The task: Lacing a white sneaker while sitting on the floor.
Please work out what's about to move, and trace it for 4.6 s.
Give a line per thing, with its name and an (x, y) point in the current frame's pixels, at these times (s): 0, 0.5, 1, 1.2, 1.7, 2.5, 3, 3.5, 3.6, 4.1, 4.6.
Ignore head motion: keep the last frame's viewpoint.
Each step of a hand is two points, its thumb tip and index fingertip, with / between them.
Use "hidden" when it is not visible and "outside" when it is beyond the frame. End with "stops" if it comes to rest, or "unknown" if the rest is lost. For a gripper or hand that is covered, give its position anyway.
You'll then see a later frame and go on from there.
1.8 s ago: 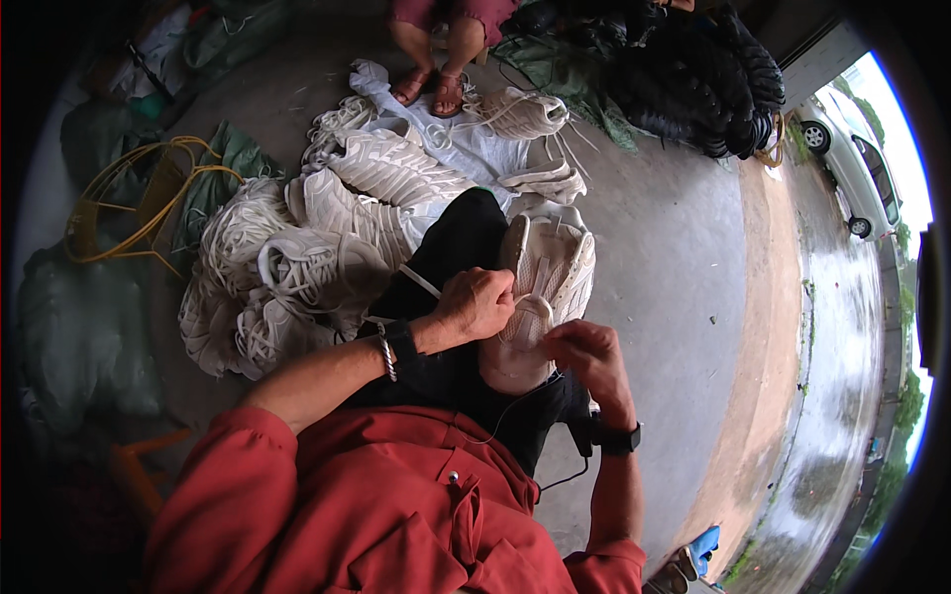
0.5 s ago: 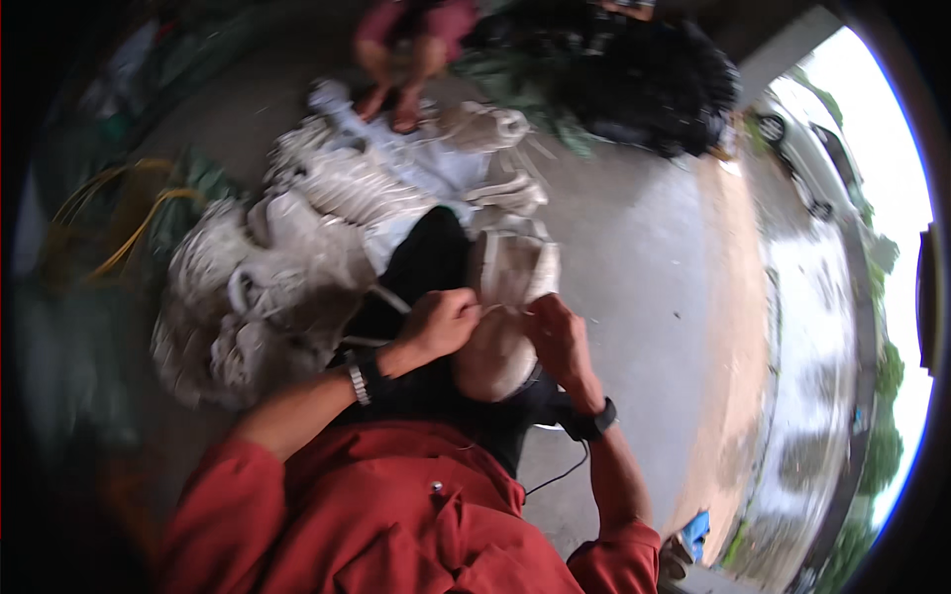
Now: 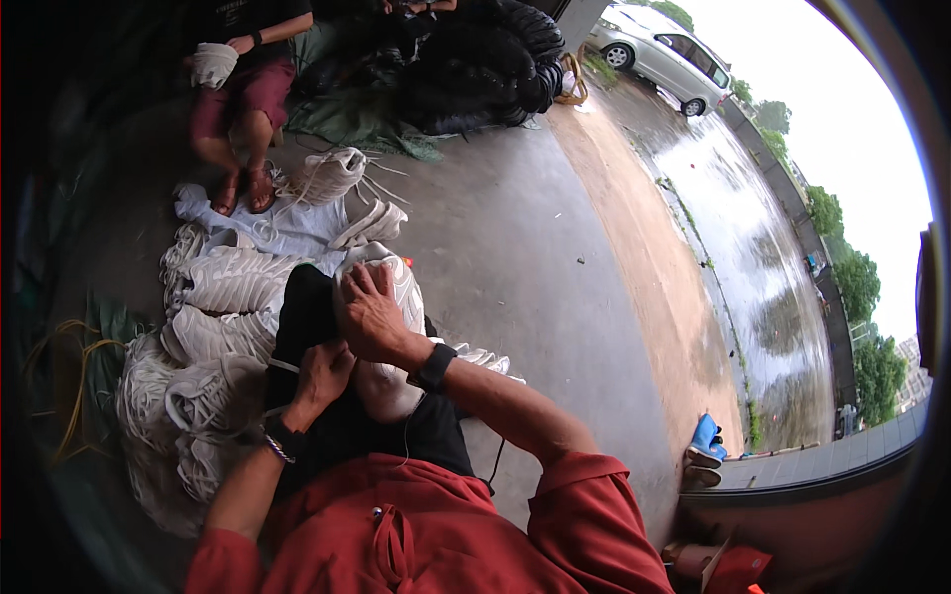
white shoelace: (290, 367) (344, 381) (346, 383) (343, 388) (352, 388) (356, 386) (355, 387) (359, 366) (362, 352) (389, 342) (387, 338)
left hand: (348, 350)/(346, 355) (348, 349)/(341, 334) (352, 346)/(347, 330) (353, 348)/(352, 330) (352, 350)/(353, 335) (357, 349)/(355, 338) (348, 355)/(354, 337) (343, 356)/(347, 347) (349, 353)/(351, 344) (385, 354)/(376, 365) (389, 331)/(389, 344)
right hand: (352, 333)/(348, 303) (354, 348)/(345, 323) (361, 341)/(362, 327) (356, 342)/(354, 323) (358, 341)/(358, 314) (362, 342)/(359, 317) (364, 335)/(365, 316) (375, 296)/(372, 292) (375, 262)/(372, 258) (399, 316)/(395, 312) (421, 334)/(400, 323)

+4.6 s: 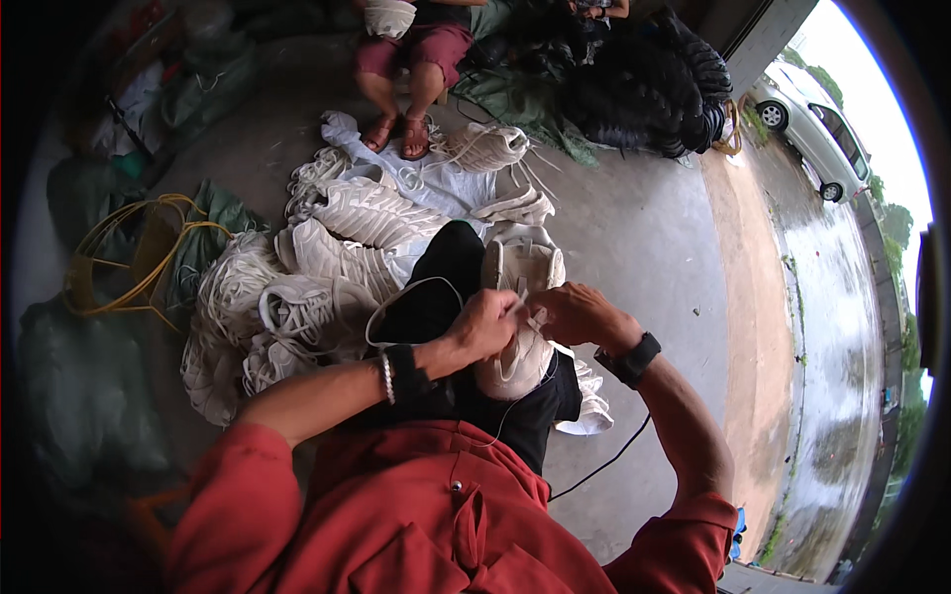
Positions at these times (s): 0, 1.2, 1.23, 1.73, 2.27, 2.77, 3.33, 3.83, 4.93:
white shoelace: (523, 318) (538, 334) (538, 333) (471, 302) (474, 308) (490, 280) (495, 303) (545, 303) (488, 255)
left hand: (531, 311)/(525, 323) (534, 323)/(535, 318) (535, 322)/(536, 318) (389, 235)/(383, 243) (464, 248)/(480, 268) (482, 260)/(515, 263) (475, 262)/(496, 260) (520, 410)/(536, 390) (457, 200)/(466, 207)
right hand: (553, 326)/(537, 308) (538, 322)/(538, 314) (538, 322)/(538, 314) (526, 292)/(524, 279) (512, 285)/(502, 291) (501, 286)/(498, 275) (508, 283)/(504, 285) (790, 37)/(750, 24) (524, 279)/(522, 291)

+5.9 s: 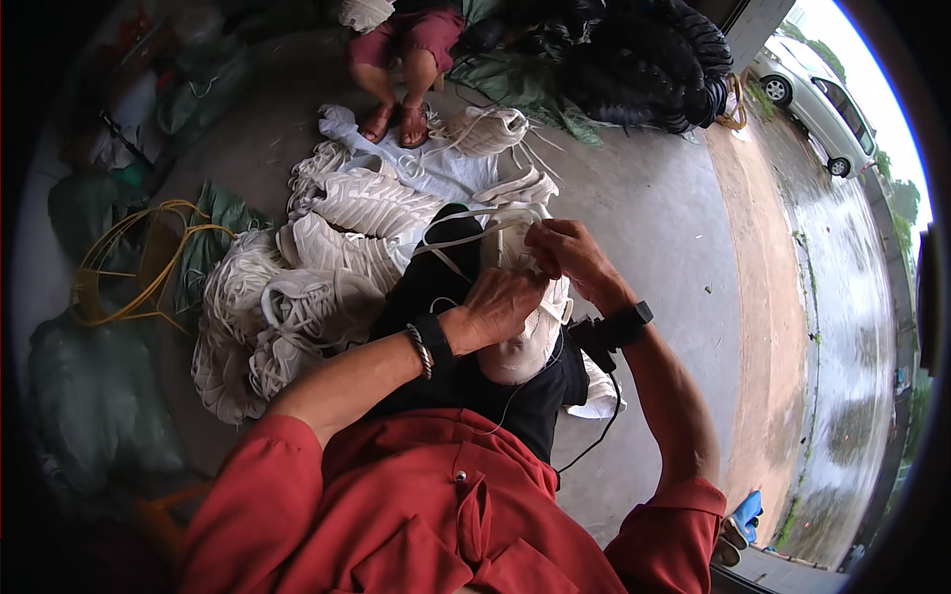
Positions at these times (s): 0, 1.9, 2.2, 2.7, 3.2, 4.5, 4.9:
white shoelace: (505, 227) (507, 234) (508, 233) (510, 232) (512, 227) (562, 193) (554, 194)
left hand: (520, 302)/(538, 284) (491, 317)/(488, 318) (479, 333)/(484, 330) (515, 303)/(521, 297) (537, 299)/(538, 299) (501, 294)/(499, 292) (505, 288)/(504, 285)
right hand: (535, 227)/(530, 247) (551, 164)/(544, 190) (562, 150)/(553, 176) (538, 150)/(533, 180) (540, 169)/(533, 192) (650, 55)/(632, 64) (619, 76)/(602, 94)

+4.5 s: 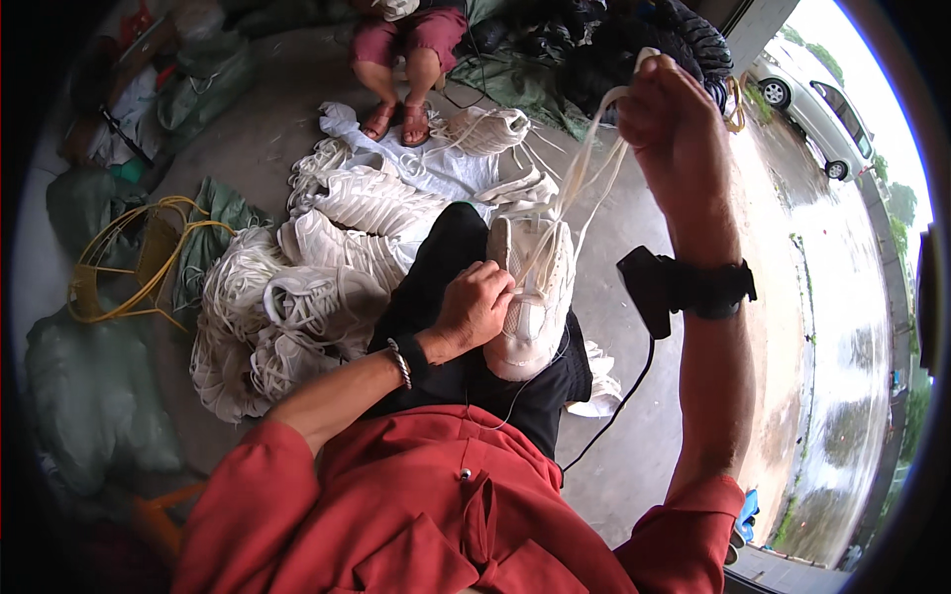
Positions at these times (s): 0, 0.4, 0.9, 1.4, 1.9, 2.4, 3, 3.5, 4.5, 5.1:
white shoelace: (574, 193) (564, 193) (553, 194) (563, 150) (559, 172) (581, 175) (479, 221) (528, 291) (530, 295) (538, 297)
left hand: (508, 291)/(506, 289) (512, 286)/(511, 283) (526, 338)/(533, 320) (532, 341)/(541, 307) (572, 218)/(560, 242) (591, 178)/(585, 234) (318, 99)/(332, 107) (268, 236)/(271, 233) (165, 351)/(164, 357) (469, 279)/(476, 284)
right hand: (663, 62)/(646, 71) (633, 81)/(617, 98) (609, 78)/(595, 103) (671, 17)/(644, 32) (652, 53)/(630, 72) (622, 113)/(614, 141) (635, 188)/(621, 184) (686, 261)/(683, 253) (788, 397)/(787, 397) (750, 444)/(747, 442)

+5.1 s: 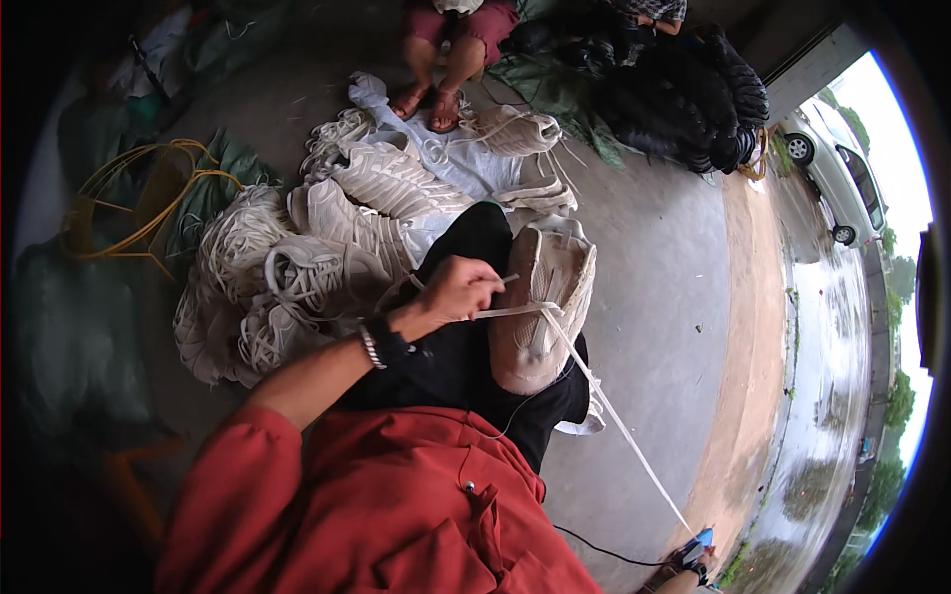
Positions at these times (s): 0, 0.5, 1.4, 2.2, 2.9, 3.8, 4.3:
white shoelace: (545, 309) (536, 307) (538, 306) (534, 305) (486, 317) (574, 341) (545, 324)
left hand: (489, 283)/(494, 289) (513, 291)/(507, 300) (518, 283)/(511, 287) (510, 287)/(523, 276) (490, 284)/(502, 276) (571, 340)/(560, 341) (555, 294)/(550, 303)
right hand: (720, 484)/(718, 482) (681, 446)/(680, 438) (578, 306)/(581, 300) (541, 264)/(538, 251) (499, 286)/(506, 263) (579, 285)/(577, 279) (585, 308)/(576, 293)

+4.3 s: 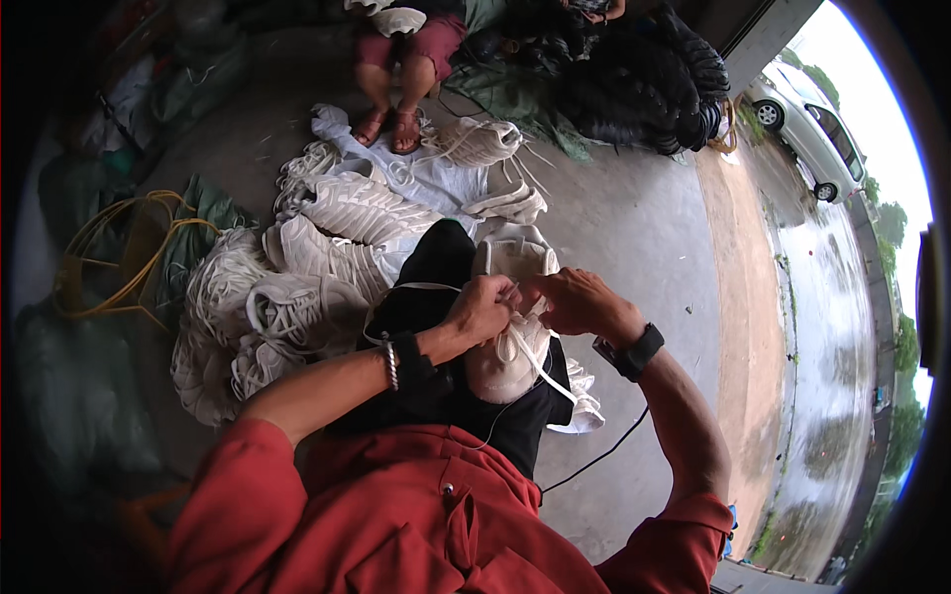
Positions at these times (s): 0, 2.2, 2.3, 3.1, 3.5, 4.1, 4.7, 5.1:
white shoelace: (514, 331) (474, 308) (475, 309) (527, 297) (516, 306) (517, 305) (521, 302) (503, 297)
left hand: (520, 301)/(516, 310) (417, 321)/(422, 305) (460, 342)/(466, 320) (488, 298)/(483, 290) (497, 303)/(494, 293) (518, 311)/(512, 297) (510, 308)/(505, 321) (466, 285)/(458, 297)
right hand: (552, 311)/(541, 296) (524, 306)/(534, 303) (525, 304)/(534, 302) (640, 283)/(644, 283) (549, 324)/(544, 314) (532, 305)/(536, 298) (534, 315)/(533, 311) (542, 310)/(538, 307)

